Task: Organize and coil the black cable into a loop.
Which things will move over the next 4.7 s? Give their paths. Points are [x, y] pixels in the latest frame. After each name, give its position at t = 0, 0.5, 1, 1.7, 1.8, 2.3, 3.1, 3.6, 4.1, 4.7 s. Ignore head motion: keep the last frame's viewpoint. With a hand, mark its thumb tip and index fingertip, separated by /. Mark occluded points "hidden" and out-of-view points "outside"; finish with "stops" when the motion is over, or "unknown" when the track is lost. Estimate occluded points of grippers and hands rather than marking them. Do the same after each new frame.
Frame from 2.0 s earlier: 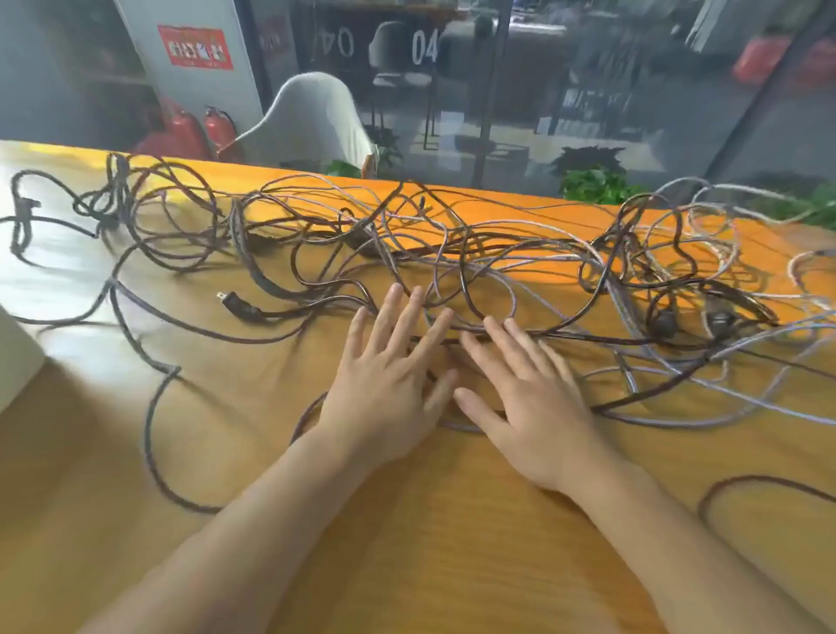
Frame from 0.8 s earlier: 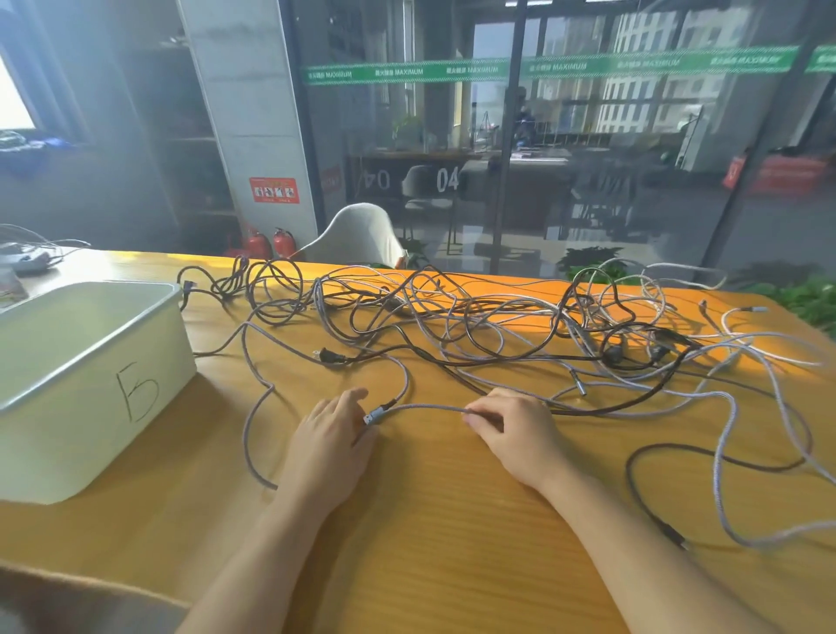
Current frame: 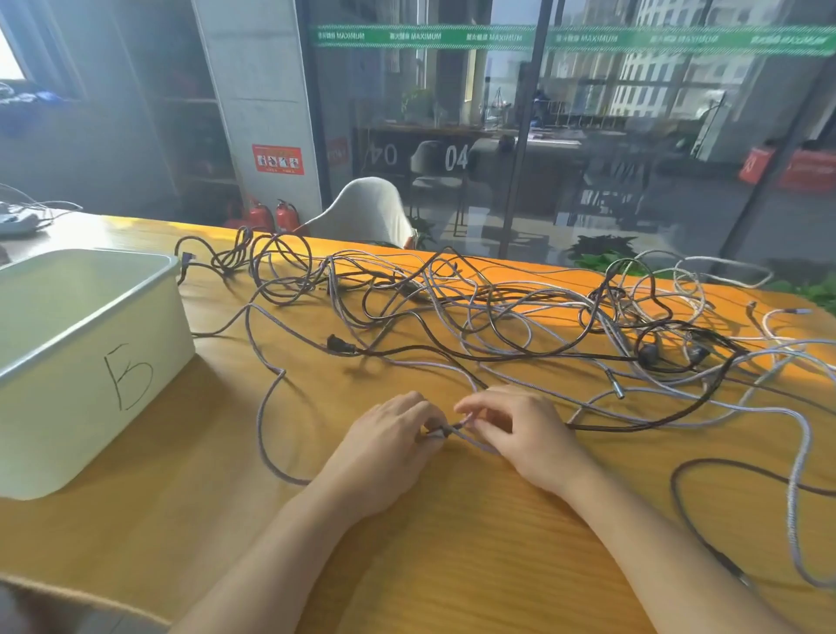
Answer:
gray braided cable: [451, 427] [481, 364] [474, 368] [457, 375] [465, 380] [530, 354] [509, 357] [495, 370] [489, 368] [503, 396]
left hand: [442, 434]/[443, 423] [419, 367]/[420, 354] [389, 363]/[397, 356] [387, 351]/[390, 332] [404, 356]/[403, 335] [521, 393]/[530, 357] [486, 327]/[526, 338] [485, 317]/[548, 345] [485, 312]/[542, 345] [464, 300]/[488, 345]
right hand: [468, 421]/[452, 405] [585, 355]/[568, 345] [575, 358]/[556, 349] [538, 378]/[520, 364] [548, 374]/[531, 360] [591, 339]/[572, 319] [526, 368]/[513, 378] [500, 385]/[503, 420] [491, 386]/[503, 429] [550, 386]/[569, 396]

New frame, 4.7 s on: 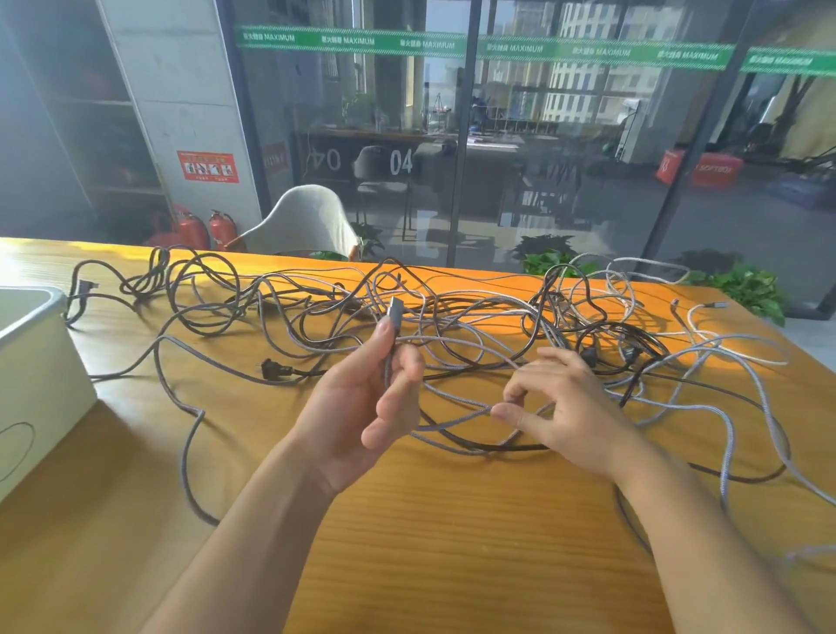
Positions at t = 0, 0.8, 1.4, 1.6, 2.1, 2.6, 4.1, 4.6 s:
gray braided cable: [444, 421] [467, 377] [431, 384] [430, 386] [419, 427] [430, 421] [474, 380] [444, 384]
left hand: [393, 326]/[419, 377] [453, 372]/[490, 404] [408, 337]/[457, 350] [407, 339]/[463, 353] [400, 325]/[412, 373] [378, 317]/[353, 371] [475, 385]/[448, 443] [448, 360]/[448, 423]
right hand: [491, 406]/[512, 413] [484, 372]/[480, 408] [450, 400]/[456, 432] [448, 402]/[460, 436] [414, 449]/[437, 481] [477, 399]/[512, 409] [489, 362]/[507, 379] [467, 394]/[440, 374]

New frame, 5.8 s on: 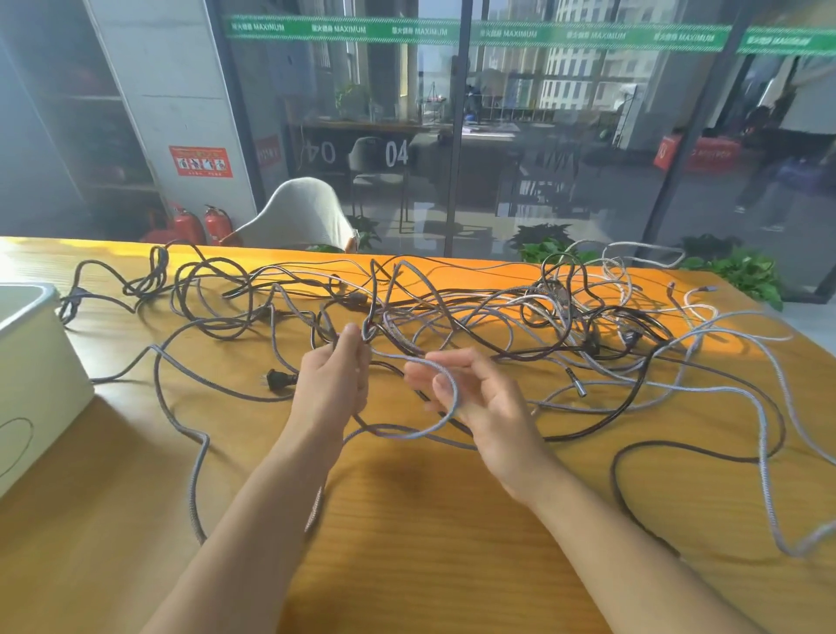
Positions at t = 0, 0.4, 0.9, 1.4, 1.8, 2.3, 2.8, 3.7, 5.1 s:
gray braided cable: [405, 361] [401, 370] [387, 392] [360, 381] [350, 387] [359, 397] [359, 393] [349, 394] [268, 399]
black power cord with two-prong plug: [516, 354] [516, 354] [516, 354] [516, 354] [516, 354] [516, 354] [425, 371] [475, 375] [427, 373]
left hand: [353, 326]/[352, 366] [374, 332]/[381, 379] [378, 347]/[381, 362] [356, 324]/[356, 345] [347, 343]/[341, 372] [369, 353]/[377, 355] [363, 345]/[366, 348] [336, 334]/[331, 363] [390, 306]/[461, 336]
right hand: [443, 373]/[428, 369] [446, 381]/[424, 391] [425, 432]/[407, 426] [503, 303]/[544, 251] [514, 372]/[486, 345] [436, 357]/[435, 310] [446, 367]/[436, 357] [596, 348]/[588, 286] [443, 391]/[437, 383]

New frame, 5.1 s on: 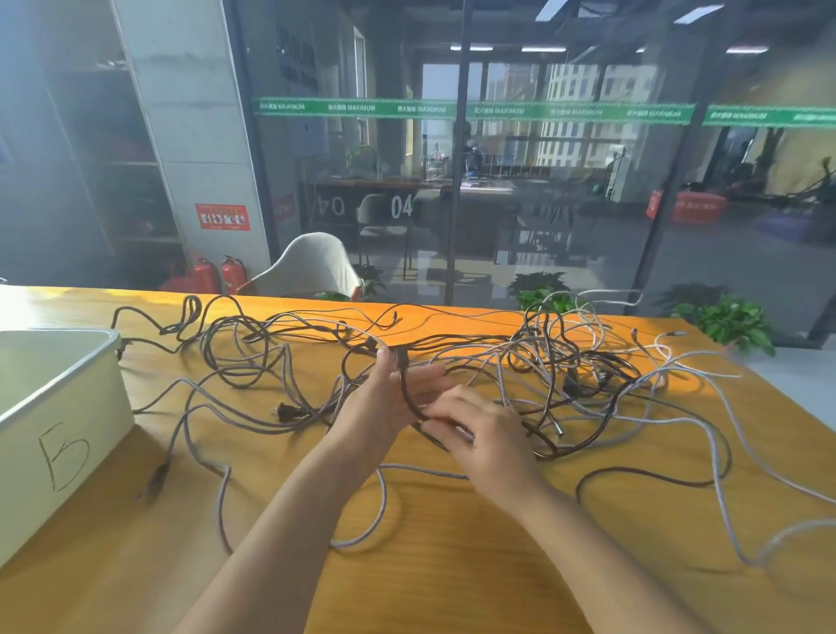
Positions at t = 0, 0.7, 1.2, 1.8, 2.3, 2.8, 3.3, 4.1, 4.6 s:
black power cord with two-prong plug: [415, 405] [436, 424] [449, 425] [455, 413] [426, 394] [428, 416] [400, 396] [456, 402] [425, 409]
left hand: [385, 350]/[443, 374] [374, 341]/[416, 351] [443, 384]/[474, 438] [452, 391]/[485, 415] [405, 366]/[441, 373] [430, 369]/[444, 402] [377, 348]/[360, 377] [455, 394]/[445, 436] [415, 385]/[409, 414]
right hand: [426, 418]/[422, 412] [490, 433]/[481, 472] [481, 410]/[506, 432] [464, 413]/[459, 401] [464, 417]/[455, 432] [443, 437]/[442, 469] [478, 433]/[487, 447] [483, 409]/[459, 394] [456, 421]/[456, 412]

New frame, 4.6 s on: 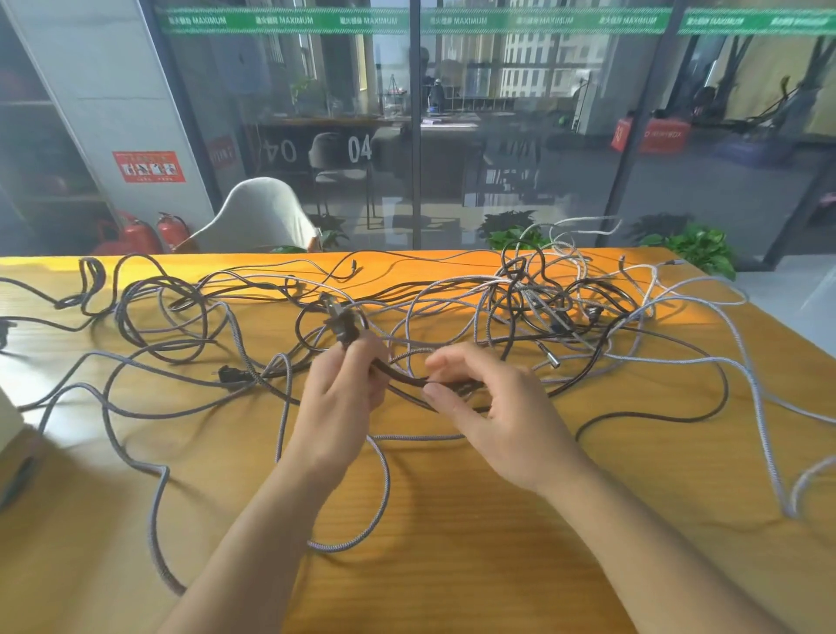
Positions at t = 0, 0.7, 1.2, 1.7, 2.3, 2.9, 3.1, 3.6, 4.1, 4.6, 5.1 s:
black power cord with two-prong plug: [392, 373] [397, 372] [409, 382] [436, 366] [407, 388] [425, 384] [420, 378] [377, 353] [391, 362] [381, 373] [362, 364]
left hand: [376, 345]/[370, 383] [378, 325]/[371, 371] [382, 339]/[355, 388] [445, 367]/[430, 426] [406, 356]/[399, 395] [450, 400]/[441, 392] [440, 385]/[441, 391] [375, 345]/[384, 354] [405, 351]/[405, 369] [367, 325]/[412, 360] [318, 305]/[323, 354]
right hand: [429, 386]/[429, 375] [399, 443]/[428, 460] [462, 394]/[483, 391] [460, 343]/[472, 356] [482, 389]/[481, 374] [468, 386]/[477, 378] [468, 387]/[477, 380] [511, 360]/[521, 359] [450, 376]/[459, 376] [453, 378]/[448, 331] [444, 381]/[447, 382]

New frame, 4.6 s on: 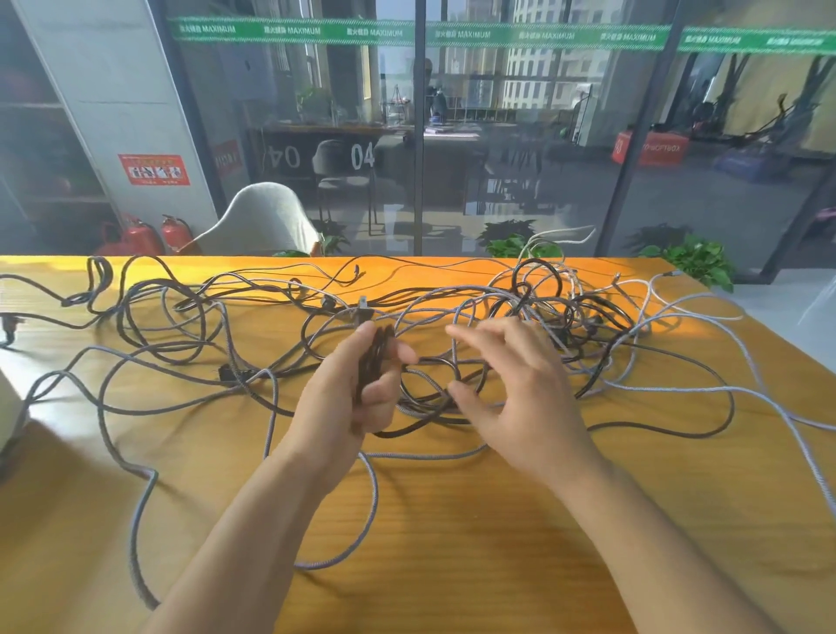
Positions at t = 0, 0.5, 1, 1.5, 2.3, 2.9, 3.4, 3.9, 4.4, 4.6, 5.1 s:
black power cord with two-prong plug: [385, 373] [366, 364] [432, 379] [419, 356] [364, 355] [385, 359] [411, 389] [418, 389] [456, 400] [455, 392] [421, 375]
left hand: [373, 326]/[415, 361] [327, 306]/[331, 352] [433, 366]/[430, 420] [413, 343]/[414, 399] [347, 335]/[364, 367] [376, 326]/[387, 366] [394, 343]/[400, 391] [427, 350]/[415, 394] [456, 401]/[432, 438] [462, 410]/[438, 447] [428, 338]/[426, 404]
right hand: [454, 380]/[450, 335] [445, 383]/[448, 385] [456, 335]/[497, 344] [457, 365]/[433, 333] [427, 393]/[417, 397] [426, 403]/[419, 423] [482, 366]/[471, 361] [469, 434]/[477, 425] [517, 353]/[537, 365] [493, 338]/[523, 364] [438, 382]/[423, 365]

